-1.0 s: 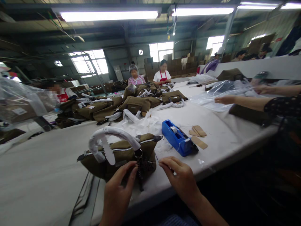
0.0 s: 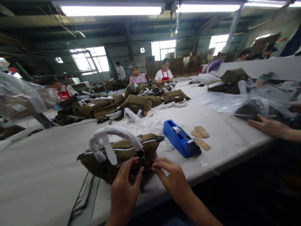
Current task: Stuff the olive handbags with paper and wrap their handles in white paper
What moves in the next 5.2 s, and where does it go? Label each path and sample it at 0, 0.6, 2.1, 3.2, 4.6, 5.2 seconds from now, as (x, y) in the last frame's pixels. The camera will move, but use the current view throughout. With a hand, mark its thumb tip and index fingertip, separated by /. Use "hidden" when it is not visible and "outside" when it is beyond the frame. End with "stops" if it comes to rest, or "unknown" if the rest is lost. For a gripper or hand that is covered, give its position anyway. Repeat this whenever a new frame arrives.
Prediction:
leopard-print tassel charm: (146, 166) (148, 172) (145, 168) stops
left hand: (140, 168)/(136, 159) (144, 173)/(141, 166) (138, 171)/(138, 168) (142, 167)/(141, 162) (130, 161)/(129, 160) (131, 164)/(130, 165)
right hand: (154, 168)/(150, 170) (155, 169)/(153, 171) (155, 160)/(150, 160) (156, 155)/(151, 155) (154, 156)/(150, 155) (162, 166)/(161, 164)

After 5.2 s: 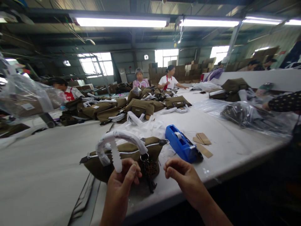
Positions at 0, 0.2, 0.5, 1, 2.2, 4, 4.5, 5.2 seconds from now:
leopard-print tassel charm: (149, 169) (149, 169) hidden hidden (149, 171) hidden hidden (141, 177)
white wrapping paper sheet: hidden hidden hidden hidden hidden (117, 139) (127, 115) (181, 191)
left hand: (137, 165)/(135, 166) (146, 168)/(145, 168) (153, 172)/(157, 171) (154, 173)/(157, 174) (142, 175)/(139, 166) unknown
right hand: (165, 169)/(165, 168) (163, 168)/(162, 163) (160, 169)/(159, 168) (157, 171)/(157, 170) (155, 171)/(156, 165) (121, 135)/(120, 136) (135, 112)/(135, 113) (197, 185)/(189, 184)

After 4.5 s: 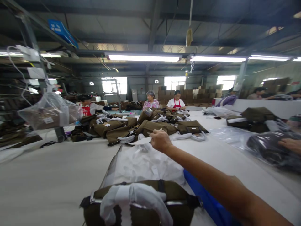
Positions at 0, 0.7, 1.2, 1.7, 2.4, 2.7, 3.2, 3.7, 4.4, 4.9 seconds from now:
white wrapping paper sheet: (142, 142) outside outside outside outside outside outside outside outside outside
right hand: (153, 139)/(152, 140) outside outside outside outside outside outside outside outside outside

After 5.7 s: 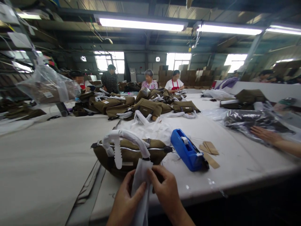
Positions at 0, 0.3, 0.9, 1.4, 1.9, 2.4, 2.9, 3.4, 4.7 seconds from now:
white wrapping paper sheet: (141, 190) (143, 189) (143, 183) (143, 179) (143, 181) (143, 183) (142, 191) (140, 188) (146, 192)
right hand: (148, 170)/(146, 174) (147, 166)/(148, 176) (195, 146)/(195, 150) (206, 150)/(203, 151) (199, 160)/(198, 163) (194, 172)/(192, 174) (148, 173)/(150, 180) (145, 169)/(152, 176) (156, 196)/(149, 191)

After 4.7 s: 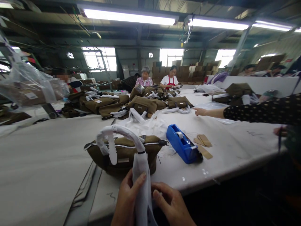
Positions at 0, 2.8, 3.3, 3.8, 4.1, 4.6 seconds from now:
right hand: (152, 192)/(146, 187) (189, 139)/(188, 141) (195, 152)/(194, 154) (168, 183)/(168, 189) (143, 200)/(145, 208) (154, 189)/(156, 192)

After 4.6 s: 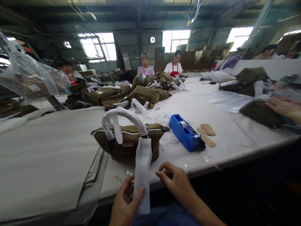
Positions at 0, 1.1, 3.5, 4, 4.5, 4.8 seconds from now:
olive handbag with white-wrapped handles: (129, 143) (129, 143) (129, 143) (129, 143) (135, 147) (141, 151)
white wrapping paper sheet: (142, 176) (143, 177) (142, 152) stops
right hand: (156, 173)/(158, 176) (157, 168)/(147, 174) (196, 124)/(197, 125) (215, 111)/(213, 115) (180, 139)/(176, 144) (146, 143)/(146, 148)

